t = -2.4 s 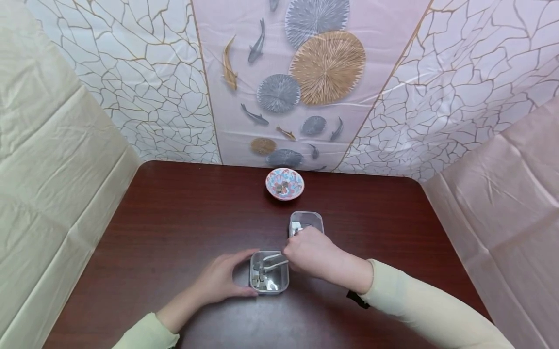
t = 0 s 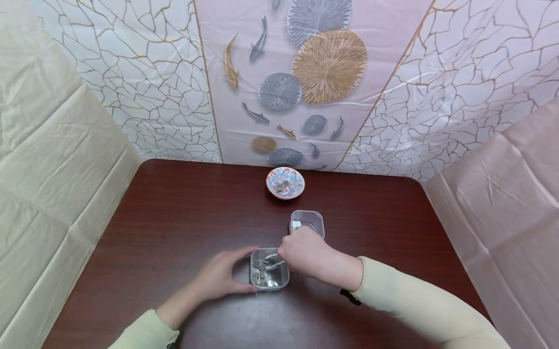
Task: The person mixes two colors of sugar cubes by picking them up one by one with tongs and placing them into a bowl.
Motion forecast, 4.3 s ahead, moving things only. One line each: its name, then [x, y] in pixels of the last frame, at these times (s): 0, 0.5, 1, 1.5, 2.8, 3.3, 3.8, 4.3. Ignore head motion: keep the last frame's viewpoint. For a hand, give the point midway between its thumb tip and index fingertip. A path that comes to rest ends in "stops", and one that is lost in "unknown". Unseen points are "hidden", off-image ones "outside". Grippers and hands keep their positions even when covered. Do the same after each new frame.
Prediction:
white-tipped tongs: [279, 259] [278, 258] [281, 256] [287, 253] [306, 184] [302, 181] [302, 185] [296, 218]
brown sugar cube: hidden hidden [264, 262] [263, 260] [286, 186] [286, 186] hidden hidden
right hand: [299, 253] [297, 252] [301, 249] [308, 252] [322, 188] [317, 185] [313, 188] [310, 219]

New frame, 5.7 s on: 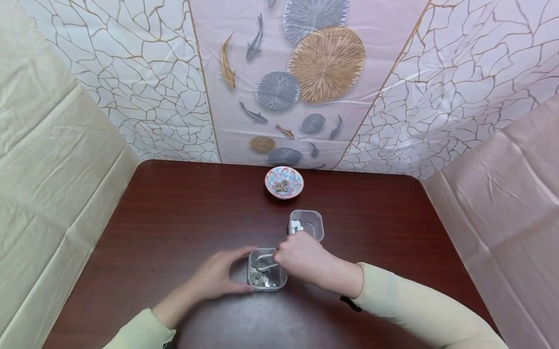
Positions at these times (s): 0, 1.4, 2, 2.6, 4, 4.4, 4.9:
white-tipped tongs: [274, 260] [275, 261] [283, 249] [294, 221] [303, 185] [300, 184] [300, 197]
brown sugar cube: hidden [258, 266] [260, 252] [270, 221] [285, 185] hidden hidden
right hand: [292, 256] [295, 255] [304, 250] [312, 222] [316, 187] [314, 188] [312, 198]

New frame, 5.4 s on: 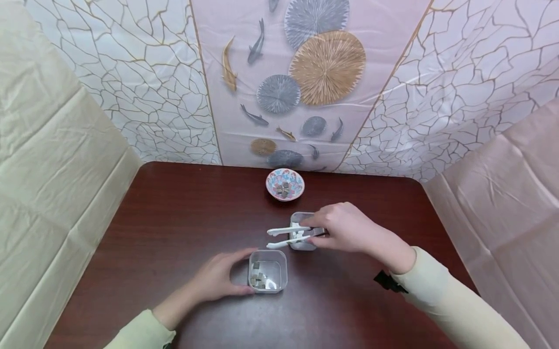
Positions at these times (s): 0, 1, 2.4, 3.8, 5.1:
white-tipped tongs: [295, 235] [277, 260] [288, 248] [309, 182] [299, 212]
brown sugar cube: [256, 266] [256, 266] [264, 250] [291, 182] hidden
right hand: [310, 232] [294, 258] [306, 246] [323, 186] [312, 214]

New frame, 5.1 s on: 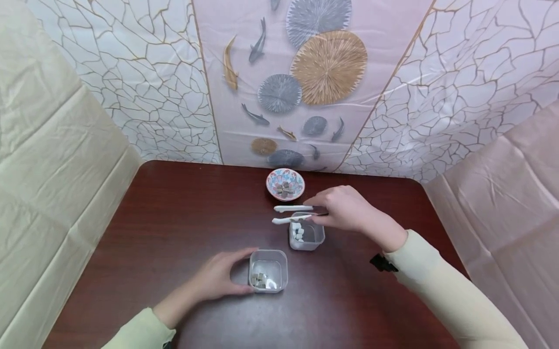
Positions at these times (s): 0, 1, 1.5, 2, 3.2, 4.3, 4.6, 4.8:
white-tipped tongs: [300, 212] [282, 264] [277, 266] [279, 263] [302, 217] [308, 181] stops
brown sugar cube: hidden hidden hidden [262, 270] [278, 219] [291, 184] hidden hidden
right hand: [313, 214] [298, 263] [294, 262] [297, 257] [321, 216] [322, 183] stops

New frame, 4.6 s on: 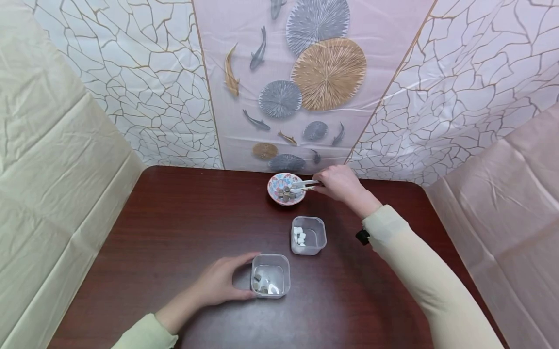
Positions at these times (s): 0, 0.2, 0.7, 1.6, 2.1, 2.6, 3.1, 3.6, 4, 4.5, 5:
white-tipped tongs: [308, 185] [308, 185] [302, 207] [286, 265] [280, 269] [276, 271] [283, 265] [300, 245] [305, 211] [305, 188] [305, 189]
brown sugar cube: [258, 277] [258, 277] [258, 277] [258, 277] [258, 277] [259, 277] [262, 271] [276, 248] [281, 213] [284, 192] [287, 192]
right hand: [321, 187] [319, 187] [314, 207] [301, 263] [298, 267] [293, 267] [300, 265] [316, 244] [321, 211] [319, 190] [320, 192]

